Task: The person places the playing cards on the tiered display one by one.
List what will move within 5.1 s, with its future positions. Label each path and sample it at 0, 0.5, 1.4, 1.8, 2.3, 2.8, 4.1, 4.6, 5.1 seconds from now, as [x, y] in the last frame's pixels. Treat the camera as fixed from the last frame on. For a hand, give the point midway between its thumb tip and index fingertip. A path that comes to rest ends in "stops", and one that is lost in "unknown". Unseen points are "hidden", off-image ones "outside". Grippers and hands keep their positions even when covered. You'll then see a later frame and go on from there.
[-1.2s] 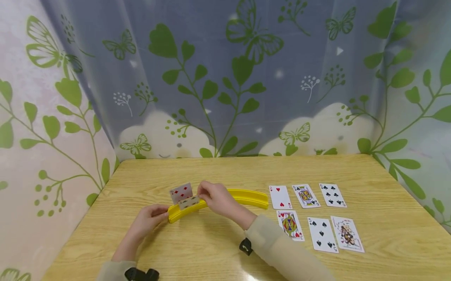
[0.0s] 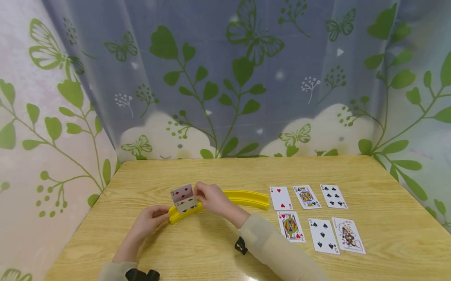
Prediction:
right hand: [196, 194] [196, 194] [196, 193] [196, 193] [196, 194] [206, 194] [259, 188] [281, 186] [304, 185]

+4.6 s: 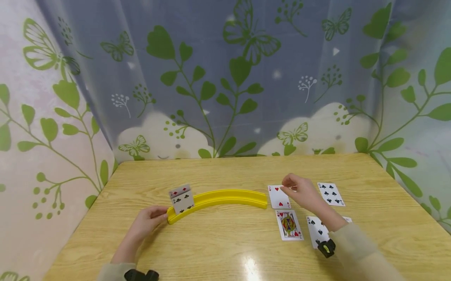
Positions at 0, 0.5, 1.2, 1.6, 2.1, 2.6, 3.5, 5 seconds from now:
right hand: [279, 184] [302, 184] [322, 185] [328, 187] [332, 185] [332, 187] [325, 195] [324, 196]

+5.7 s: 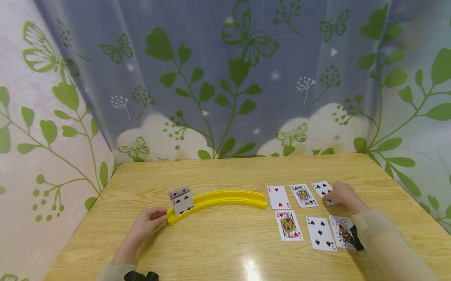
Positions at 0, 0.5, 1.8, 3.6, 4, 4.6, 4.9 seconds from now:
six of clubs card: [326, 193] [326, 192] [331, 193] [303, 184] [297, 182] [288, 183] [281, 184]
right hand: [322, 195] [323, 196] [334, 185] [310, 182] [303, 181] [294, 181] [289, 182]

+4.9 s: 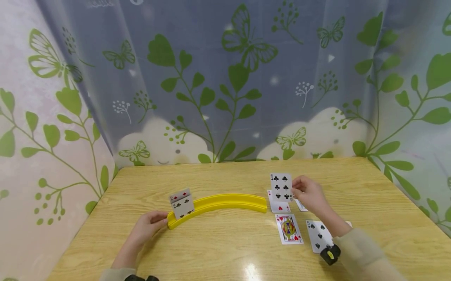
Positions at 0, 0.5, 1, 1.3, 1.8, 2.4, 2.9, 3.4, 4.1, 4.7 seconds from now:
six of clubs card: [281, 187] [274, 188] [266, 188] [260, 190] [256, 192] [244, 193] [234, 193] [219, 193] [204, 188] [203, 189]
right hand: [289, 185] [281, 187] [273, 187] [268, 188] [264, 189] [252, 190] [242, 190] [229, 189] [214, 184] [212, 186]

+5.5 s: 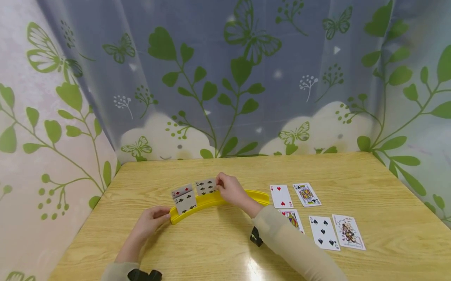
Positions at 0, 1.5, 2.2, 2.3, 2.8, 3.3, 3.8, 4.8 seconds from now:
right hand: [217, 183] [232, 186] [249, 188] [252, 189] [271, 192] [289, 196] [305, 204] [333, 216]

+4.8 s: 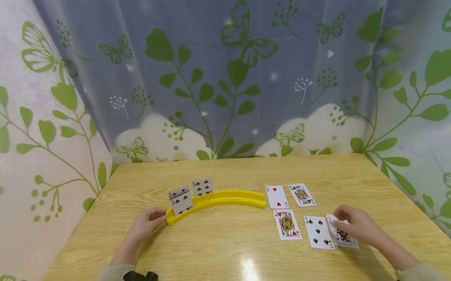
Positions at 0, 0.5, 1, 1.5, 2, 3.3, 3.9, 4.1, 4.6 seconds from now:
joker card: [342, 232] [342, 232] [342, 232] [342, 231] [342, 232] [345, 235] [339, 222] [329, 213] [298, 200]
right hand: [328, 216] [333, 215] [334, 216] [335, 222] [335, 223] [341, 220] [338, 205] [331, 198] [303, 188]

